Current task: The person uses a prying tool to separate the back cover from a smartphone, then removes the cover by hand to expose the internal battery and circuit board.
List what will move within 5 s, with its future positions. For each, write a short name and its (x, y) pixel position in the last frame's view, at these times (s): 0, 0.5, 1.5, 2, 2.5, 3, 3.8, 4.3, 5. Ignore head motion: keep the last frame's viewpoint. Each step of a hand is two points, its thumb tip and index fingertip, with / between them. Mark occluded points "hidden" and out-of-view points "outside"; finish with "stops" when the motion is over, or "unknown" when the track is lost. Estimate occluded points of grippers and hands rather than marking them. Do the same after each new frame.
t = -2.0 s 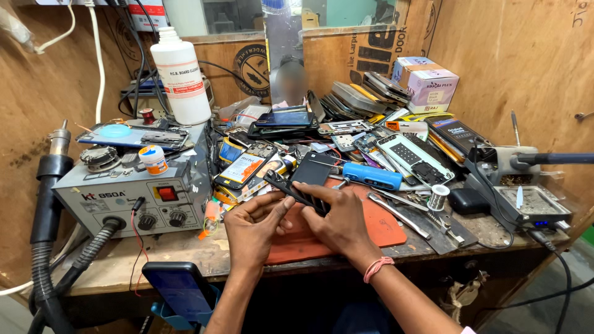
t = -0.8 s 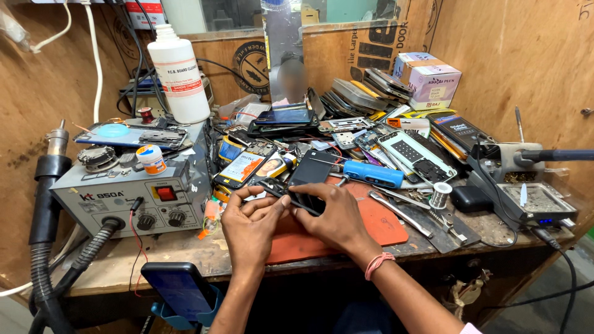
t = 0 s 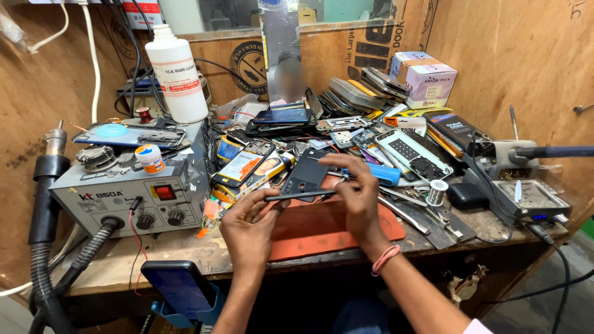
black smartphone: (301, 195) (306, 180) (311, 185) (330, 206) (327, 209) (327, 210) (327, 211) (319, 212) (323, 213)
small thin metal prying tool: hidden (349, 200) hidden hidden (311, 206) (311, 208) (311, 208) hidden hidden
left hand: (282, 202)/(278, 188) (278, 201)/(270, 185) (289, 205)/(279, 190) (308, 216)/(303, 207) stops
right hand: (338, 185)/(324, 165) (361, 200)/(360, 198) (367, 172)/(375, 171) (354, 171)/(350, 163) (319, 205)/(318, 198) (319, 212)/(319, 205) (320, 213)/(318, 206) (315, 218)/(313, 208) (317, 219)/(313, 208)

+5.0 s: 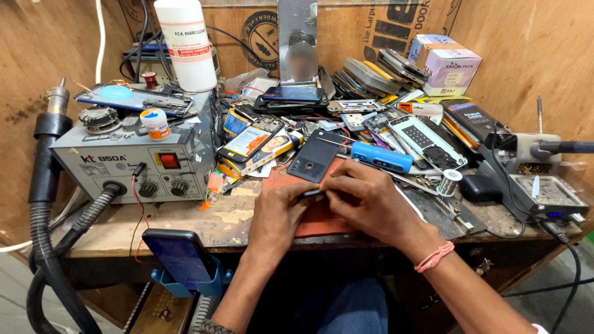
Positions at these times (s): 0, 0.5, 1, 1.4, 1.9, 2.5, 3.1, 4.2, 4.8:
black smartphone: (336, 193) (337, 190) (340, 192) (322, 193) (320, 194) (344, 192) (344, 193) (334, 176) (333, 176)
small thin metal prying tool: hidden (322, 188) (322, 192) (323, 190) (323, 188) (323, 186) (341, 169) hidden hidden
left hand: (318, 197)/(316, 184) (318, 199)/(317, 184) (318, 200)/(317, 185) (313, 199)/(316, 183) (313, 199)/(314, 183) (313, 203)/(318, 184) (298, 206)/(313, 183) (303, 189)/(298, 167) (311, 186)/(307, 186)
right hand: (330, 198)/(326, 186) (328, 191)/(322, 184) (333, 196)/(326, 188) (338, 205)/(320, 191) (334, 205)/(318, 190) (322, 197)/(322, 195) (346, 170)/(341, 168) (326, 199)/(338, 160) (327, 195)/(346, 161)

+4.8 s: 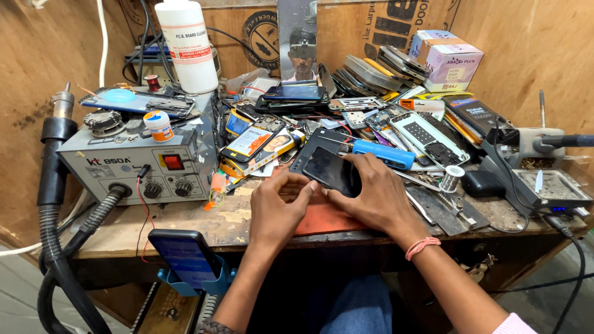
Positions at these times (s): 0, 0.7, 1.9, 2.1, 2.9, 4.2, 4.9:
left hand: (312, 183)/(309, 183) (306, 181)/(307, 187) (312, 165)/(313, 169) (315, 166)/(311, 171) (297, 217)/(221, 198) stops
right hand: (329, 192)/(347, 158) (327, 195)/(345, 155) (332, 185)/(350, 145) (331, 188)/(349, 148) (327, 193)/(348, 154) stops

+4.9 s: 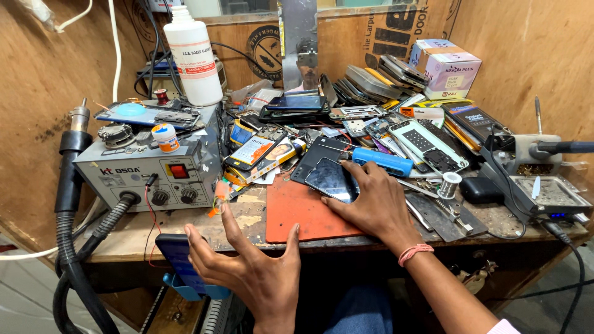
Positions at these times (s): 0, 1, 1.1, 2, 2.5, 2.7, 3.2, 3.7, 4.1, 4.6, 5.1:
left hand: (295, 226)/(222, 207) (304, 185)/(308, 189) (305, 185)/(308, 189) unknown
right hand: (326, 201)/(344, 162) (326, 201)/(336, 158) (327, 202)/(336, 158) (323, 204)/(336, 162) (323, 204)/(336, 162) (323, 204)/(335, 162) (323, 205)/(334, 162) (325, 204)/(337, 161) (324, 201)/(338, 157) (332, 195)/(351, 153) (334, 193)/(357, 155)

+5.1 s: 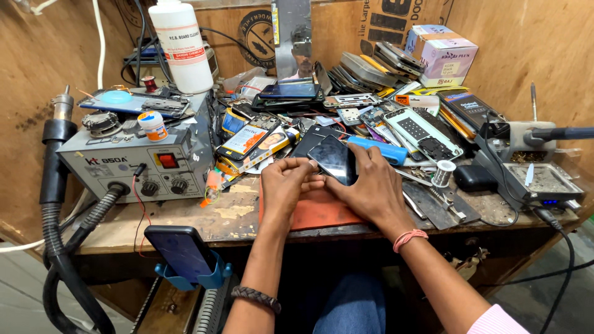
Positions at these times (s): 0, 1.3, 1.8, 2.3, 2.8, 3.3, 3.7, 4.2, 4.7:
left hand: (309, 161)/(312, 164) (301, 160)/(309, 166) (310, 163)/(310, 164) (306, 158)/(310, 169) (311, 161)/(311, 163) (307, 159)/(308, 160) (312, 159)/(310, 160) (309, 159)/(311, 160) (298, 154)/(309, 163)

